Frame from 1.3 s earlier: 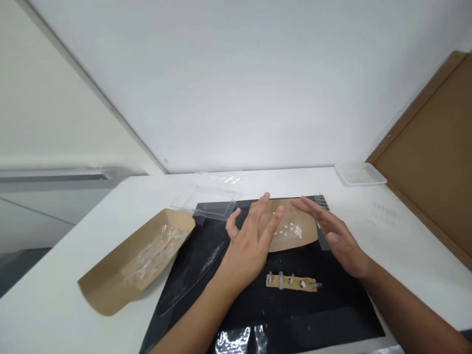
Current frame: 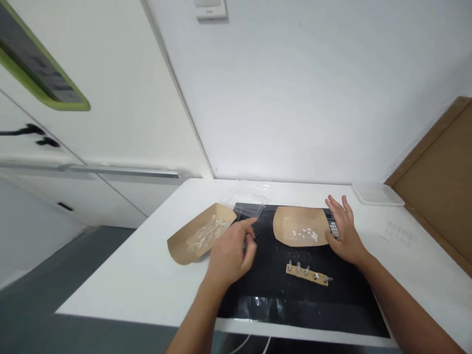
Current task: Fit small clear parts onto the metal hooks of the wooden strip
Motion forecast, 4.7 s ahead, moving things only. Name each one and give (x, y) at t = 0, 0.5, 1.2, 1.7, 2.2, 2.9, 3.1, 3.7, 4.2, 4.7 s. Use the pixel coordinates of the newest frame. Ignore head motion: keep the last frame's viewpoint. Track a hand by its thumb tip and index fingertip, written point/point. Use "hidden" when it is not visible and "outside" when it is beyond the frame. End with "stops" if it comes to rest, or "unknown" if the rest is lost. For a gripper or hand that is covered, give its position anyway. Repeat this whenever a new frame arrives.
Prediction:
small clear plastic tip: hidden hidden hidden (210, 231) (247, 253) (247, 261) (247, 261) (247, 264) hidden hidden
left hand: (247, 238)/(253, 221) (172, 250)/(175, 250) (180, 247)/(188, 236) (207, 239)/(208, 233) (246, 256)/(246, 246) (243, 266)/(245, 263) (240, 265)/(244, 260) (234, 261)/(240, 249) (307, 232)/(314, 218) (306, 237)/(313, 231)
right hand: (328, 229)/(327, 201) (323, 234)/(322, 210) (325, 235)/(325, 210) (323, 237)/(321, 213) (324, 239)/(319, 215) (317, 237)/(318, 237) (318, 237)/(319, 240) (326, 224)/(317, 224) (316, 230)/(304, 227) (327, 232)/(296, 230)

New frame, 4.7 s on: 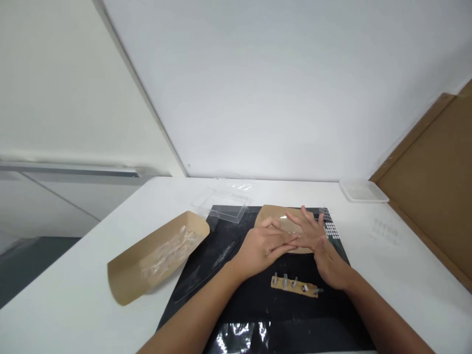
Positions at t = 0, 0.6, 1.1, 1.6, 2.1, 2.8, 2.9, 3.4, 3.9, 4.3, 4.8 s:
left hand: (295, 247)/(303, 239) (291, 246)/(306, 237) (290, 250)/(312, 239) (291, 253)/(309, 241) (278, 236)/(294, 230) (273, 231)/(286, 224) (275, 232)/(284, 230) (274, 229)/(283, 226) (281, 238)/(286, 237) (266, 228)/(261, 203) (280, 242)/(278, 250)
right hand: (319, 242)/(283, 239) (329, 242)/(285, 242) (329, 245)/(290, 248) (324, 251)/(287, 253) (336, 241)/(296, 244) (309, 232)/(302, 237) (306, 233)/(302, 237) (310, 229)/(307, 238) (305, 238)/(302, 238) (326, 231)/(306, 215) (316, 229)/(309, 233)

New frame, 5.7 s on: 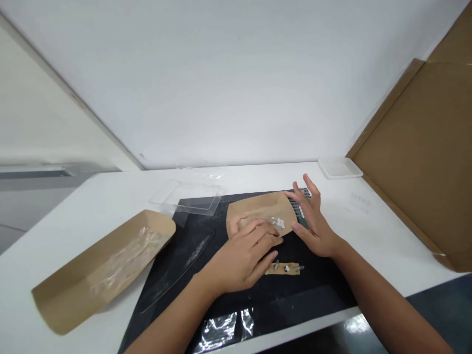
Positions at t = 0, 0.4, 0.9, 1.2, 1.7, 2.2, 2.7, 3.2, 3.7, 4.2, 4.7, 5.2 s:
wooden strip with metal hooks: (279, 268) (279, 268) (279, 268) (279, 268) (279, 268) (279, 268) (279, 268) (279, 268) (273, 265) (274, 267) (272, 262) (273, 266)
small clear tip with white decoration: (287, 267) (287, 267) (287, 267) (287, 267) (287, 267) (287, 267) (287, 267) (285, 260) (284, 254) (283, 254) (283, 248) (282, 236)
left hand: (274, 250)/(283, 245) (256, 239)/(287, 226) (287, 248)/(284, 206) (265, 233)/(249, 190) (263, 235)/(275, 215) (248, 229)/(271, 218) (253, 234)/(272, 231) (255, 240)/(270, 240) (259, 245)/(272, 248) (269, 250)/(281, 246) (281, 266)/(281, 256) (277, 253)/(282, 244)
right hand: (292, 222)/(288, 193) (290, 220)/(274, 206) (321, 191)/(263, 206) (331, 187)/(285, 183) (325, 194)/(284, 182) (280, 265)/(274, 257) (285, 287)/(286, 270) (287, 262)/(288, 264) (284, 259)/(279, 260) (284, 262)/(284, 248) (285, 253)/(284, 245) (282, 243)/(287, 235)

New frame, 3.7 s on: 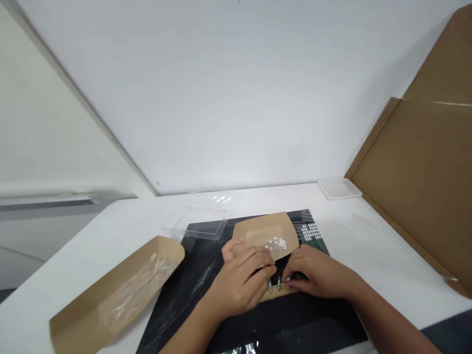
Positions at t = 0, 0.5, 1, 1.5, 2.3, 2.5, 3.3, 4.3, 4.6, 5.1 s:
small clear tip with white decoration: (288, 279) (288, 279) (287, 273) (285, 260) (284, 268) (285, 272) (284, 272) (280, 272) (278, 271) (277, 263)
left hand: (263, 269)/(276, 273) (274, 275)/(284, 271) (286, 292)/(285, 281) (281, 278)/(286, 268) (278, 271)/(285, 268) (280, 273)/(286, 272) (278, 274)/(283, 276) (276, 277)/(279, 278) (275, 274)/(281, 269) (276, 268)/(279, 262)
right hand: (288, 285)/(283, 286) (289, 288)/(288, 273) (290, 278)/(288, 270) (286, 267)/(291, 259) (287, 274)/(294, 255) (288, 277)/(293, 258) (284, 279)/(288, 262) (280, 280)/(282, 275) (280, 271)/(284, 270) (283, 263)/(282, 264)

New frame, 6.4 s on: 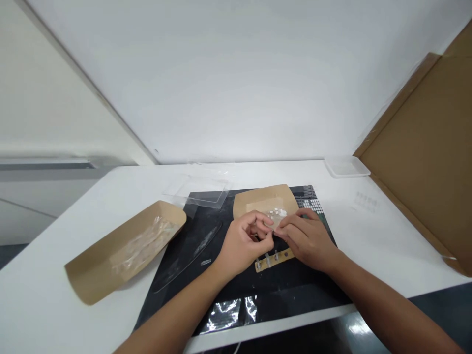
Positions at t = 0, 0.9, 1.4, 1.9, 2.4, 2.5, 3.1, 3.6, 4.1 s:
left hand: (275, 236)/(272, 227) (278, 241)/(267, 232) (278, 234)/(269, 231) (279, 235)/(271, 232) (274, 240)/(268, 236) (273, 240)/(267, 237) (276, 246)/(261, 240) (278, 234)/(264, 237) (278, 232)/(274, 230)
right hand: (281, 230)/(281, 238) (278, 233)/(278, 238) (278, 234)/(280, 238) (279, 233)/(281, 236) (277, 234)/(279, 237) (277, 234)/(279, 237) (274, 238)/(276, 240) (274, 238)/(276, 239) (279, 234)/(280, 235)

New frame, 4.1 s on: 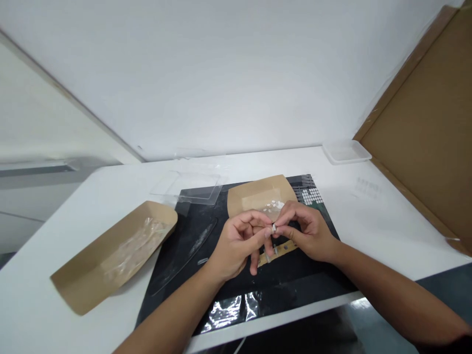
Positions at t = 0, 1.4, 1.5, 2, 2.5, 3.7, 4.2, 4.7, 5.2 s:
small clear tip with white decoration: (274, 228) (278, 228) (278, 226) (275, 226) (276, 228) (267, 218) (268, 218) (268, 219) (271, 222)
left hand: (274, 229)/(270, 225) (279, 234)/(275, 231) (278, 231)/(276, 229) (276, 232)/(273, 230) (273, 235)/(273, 236) (264, 226)/(262, 223) (264, 225)/(264, 223) (264, 224)/(264, 222) (266, 227)/(268, 224)
right hand: (275, 230)/(276, 231) (287, 226)/(282, 235) (284, 225)/(282, 231) (277, 227)/(278, 227) (276, 233)/(273, 232) (292, 245)/(289, 234) (292, 246)/(295, 247) (289, 240)/(294, 252) (287, 230)/(281, 224)

